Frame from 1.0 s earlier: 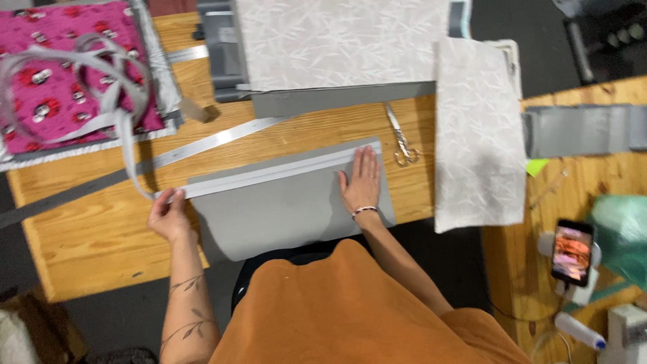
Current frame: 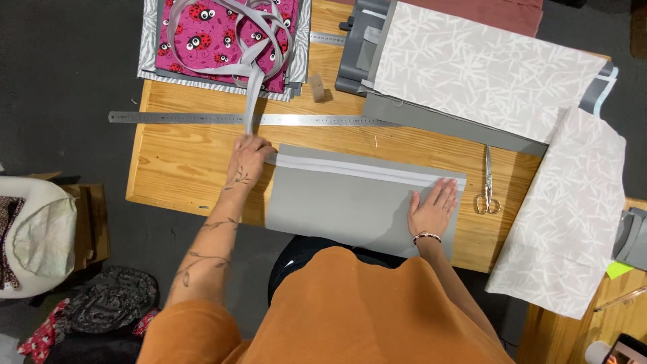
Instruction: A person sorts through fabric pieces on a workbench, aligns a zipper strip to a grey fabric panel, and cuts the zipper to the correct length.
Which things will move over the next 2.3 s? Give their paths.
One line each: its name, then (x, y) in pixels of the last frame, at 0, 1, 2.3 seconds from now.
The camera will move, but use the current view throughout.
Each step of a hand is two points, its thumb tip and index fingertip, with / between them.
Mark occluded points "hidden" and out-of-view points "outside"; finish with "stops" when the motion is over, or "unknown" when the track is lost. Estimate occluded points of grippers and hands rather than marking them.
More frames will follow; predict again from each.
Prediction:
right hand: (415, 193)/(444, 180) (414, 195)/(444, 182) (445, 198)/(468, 186)

